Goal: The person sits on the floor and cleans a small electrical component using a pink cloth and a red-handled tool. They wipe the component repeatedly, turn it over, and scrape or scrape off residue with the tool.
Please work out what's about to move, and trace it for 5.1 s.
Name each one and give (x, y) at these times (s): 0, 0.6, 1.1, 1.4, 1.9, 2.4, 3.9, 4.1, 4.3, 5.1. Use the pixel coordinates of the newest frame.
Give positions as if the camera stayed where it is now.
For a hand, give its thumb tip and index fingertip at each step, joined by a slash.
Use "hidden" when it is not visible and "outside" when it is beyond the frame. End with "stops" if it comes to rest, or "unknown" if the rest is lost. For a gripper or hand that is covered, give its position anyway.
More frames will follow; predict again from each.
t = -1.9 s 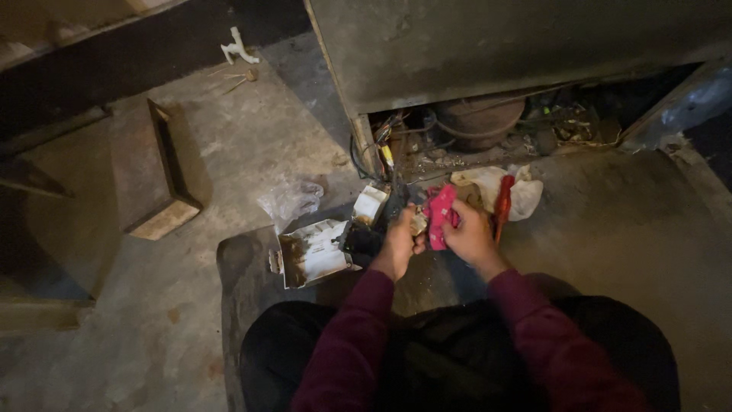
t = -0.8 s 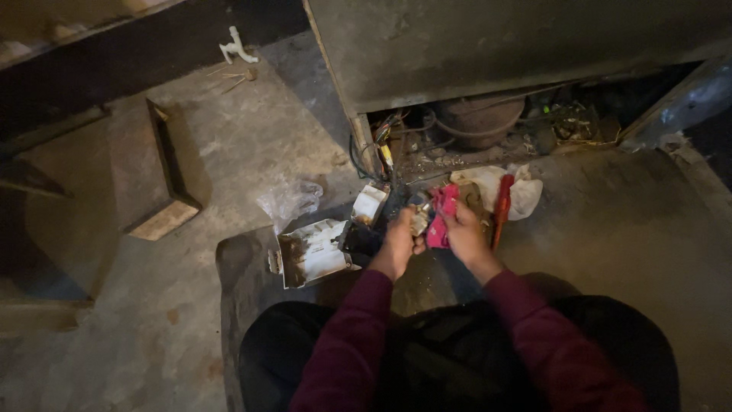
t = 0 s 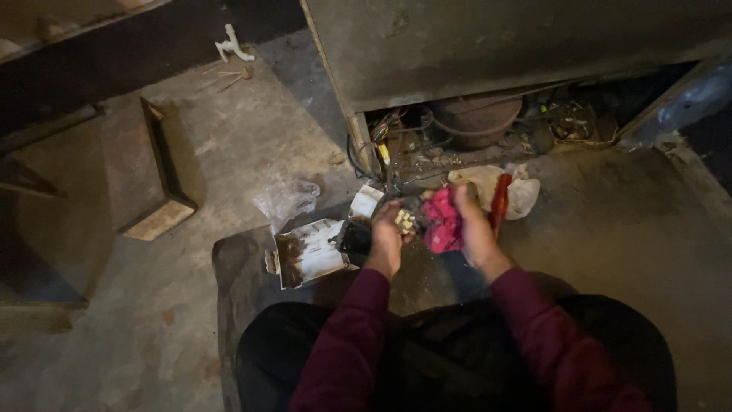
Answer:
left hand: (393, 201)/(407, 202) (394, 197)/(402, 204) (397, 199)/(403, 199) (417, 207)/(415, 197) (428, 216)/(415, 203) (433, 218)/(421, 208) (425, 215)/(413, 204) stops
right hand: (455, 195)/(436, 187) (443, 203)/(442, 187) (443, 213)/(436, 202) (437, 206)/(433, 191) (441, 201)/(443, 193) (444, 208)/(446, 200) (450, 224)/(446, 215) (459, 220)/(454, 206) (446, 215)/(435, 202) (435, 221)/(428, 208)

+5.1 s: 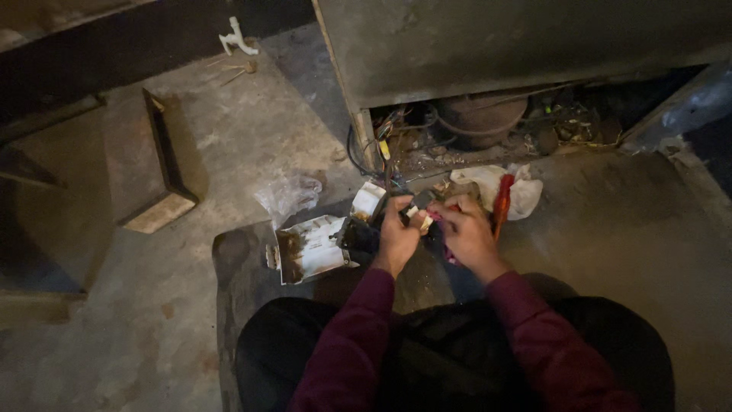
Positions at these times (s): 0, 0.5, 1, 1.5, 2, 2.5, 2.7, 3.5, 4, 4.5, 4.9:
pink cloth: (441, 227) (471, 218) (446, 235) (445, 238) (451, 235) (444, 237) (445, 241) (457, 257) (430, 224) (437, 224) (436, 233)
small black and white electrical component: (419, 214) (419, 209) (424, 220) (422, 218) (430, 226) (425, 230) (426, 233) (428, 238) stops
left hand: (423, 213)/(413, 202) (417, 211)/(410, 201) (419, 208)/(422, 206) (440, 225)/(426, 202) (444, 243)/(429, 210) (431, 247)/(425, 213) (430, 249)/(425, 217) (433, 256)/(423, 222) (437, 251)/(419, 223) (438, 258)/(427, 226) (442, 251)/(423, 221)
right hand: (439, 220)/(432, 206) (490, 191)/(486, 179) (442, 215)/(438, 199) (448, 211)/(439, 203) (444, 216)/(445, 207) (437, 227)/(441, 207) (439, 234)/(443, 213) (457, 239)/(451, 230) (438, 238)/(441, 218) (453, 236)/(454, 220) (440, 244)/(448, 225)

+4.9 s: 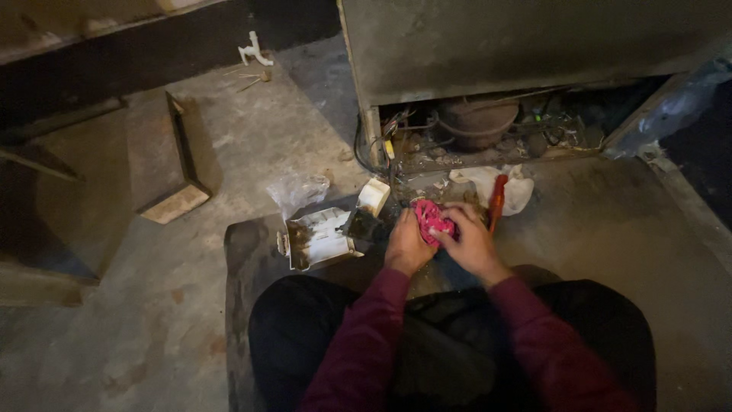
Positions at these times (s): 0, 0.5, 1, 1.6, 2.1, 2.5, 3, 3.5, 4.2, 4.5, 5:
pink cloth: (431, 221) (431, 223) (444, 218) (452, 211) (444, 215) (461, 214) (438, 216) (486, 203) (458, 213) (458, 226) (458, 226)
small black and white electrical component: (426, 231) (426, 230) (426, 228) (426, 227) (428, 226) (435, 221) stops
left hand: (437, 239)/(420, 212) (436, 240)/(419, 211) (437, 244)/(423, 214) (438, 242)/(421, 213) (441, 240)/(429, 208) (452, 235)/(427, 203) (428, 234)/(422, 206) (439, 234)/(430, 202) (439, 236)/(435, 203) (442, 235)/(433, 200) (434, 235)/(433, 201)
right hand: (435, 231)/(442, 213) (440, 230)/(438, 212) (450, 226)/(451, 204) (451, 215)/(456, 199) (442, 222)/(447, 204) (462, 210)/(462, 193) (433, 227)/(441, 212) (487, 192)/(488, 188) (453, 204)/(465, 204) (466, 203)/(463, 206) (467, 202)/(462, 205)

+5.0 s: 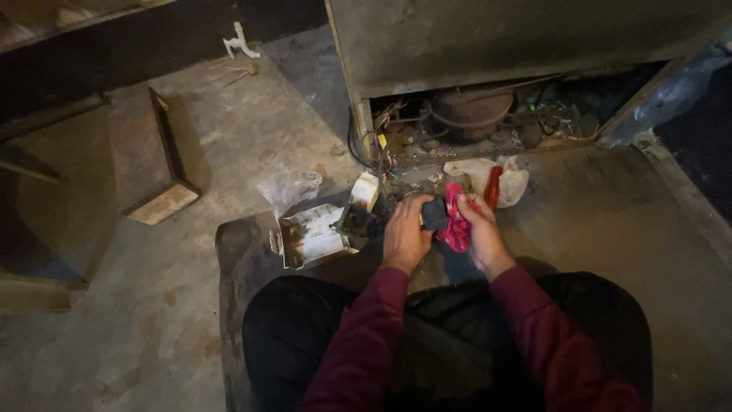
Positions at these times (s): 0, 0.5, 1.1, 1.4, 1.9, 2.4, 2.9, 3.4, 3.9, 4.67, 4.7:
pink cloth: (455, 221) (456, 221) (460, 214) (456, 204) (464, 200) (456, 212) (453, 220) (459, 221) (458, 218) (461, 226) (460, 226)
small black and white electrical component: (433, 214) (434, 216) (428, 206) (414, 196) (429, 204) (427, 202) (426, 201) (429, 205) (429, 202) (444, 200) (444, 200)
left hand: (431, 230)/(429, 196) (426, 232)/(433, 199) (441, 216)/(416, 183) (426, 202)/(407, 180) (435, 214)/(423, 184) (441, 219)/(419, 184) (428, 219)/(422, 189) (439, 216)/(427, 188) (431, 217)/(425, 189) (438, 216)/(425, 188) (438, 216)/(425, 189)
right hand: (464, 196)/(458, 199) (458, 200)/(457, 202) (462, 197)/(460, 187) (453, 198)/(455, 185) (457, 194)/(463, 193) (457, 194)/(453, 187) (453, 196)/(452, 196) (453, 198)/(453, 190) (453, 201)/(455, 183) (472, 195)/(458, 190) (472, 195)/(457, 190)

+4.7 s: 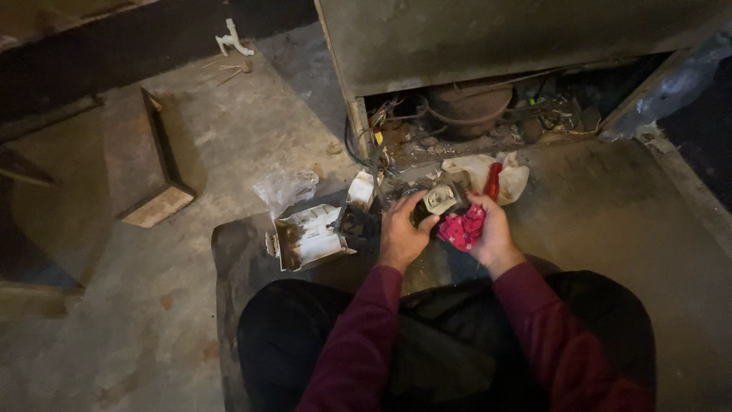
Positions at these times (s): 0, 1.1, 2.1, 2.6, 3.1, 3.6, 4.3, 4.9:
pink cloth: (461, 227) (446, 227) (430, 259) stops
small black and white electrical component: (444, 200) (422, 209) (411, 211) (407, 211) (410, 210) (409, 213) stops
red-handled screwdriver: (492, 183) (492, 183) (486, 195) (512, 165) (491, 192) (480, 214) (463, 236) (451, 257)
left hand: (438, 217)/(424, 190) (411, 212)/(398, 208) (418, 212)/(417, 203) (418, 213)/(414, 208) (421, 212)/(419, 210) (423, 216)/(417, 210) (422, 223)/(398, 211) (415, 222)/(398, 208)
right hand: (472, 195)/(457, 190) (424, 221)/(441, 199) (469, 222)/(486, 228) (486, 180)/(492, 175) (461, 197)/(476, 191) (450, 208)/(470, 214) (436, 226)/(433, 217) (427, 240)/(423, 231)

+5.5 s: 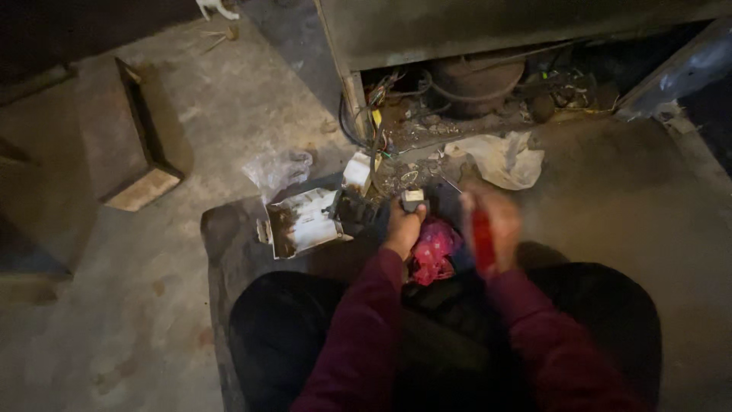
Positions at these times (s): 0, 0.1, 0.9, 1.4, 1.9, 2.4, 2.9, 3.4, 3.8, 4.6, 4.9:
red-handled screwdriver: (482, 231) (511, 194) (500, 177) stops
dark sandpaper piece: hidden hidden (471, 206) (479, 187) (438, 206) (438, 205) (437, 207) (437, 207) (436, 203) (439, 195) (434, 206)
left hand: (423, 208)/(410, 195) (423, 208)/(411, 195) (439, 213)/(400, 193) (435, 211)/(410, 183) (422, 198)/(400, 168) (423, 205)/(401, 165) (422, 202)/(410, 168) (423, 206)/(410, 173) (422, 206)/(410, 174) (420, 202)/(406, 172) (420, 201)/(405, 169)
right hand: (469, 202)/(470, 192) (508, 188)/(513, 178) (460, 215)/(488, 218) (480, 196)/(487, 191) (443, 213)/(450, 198) (449, 211)/(454, 194) (445, 217)/(453, 195) (448, 214)/(452, 205) (447, 212)/(452, 202) (451, 201)/(459, 176) (446, 212)/(450, 204)

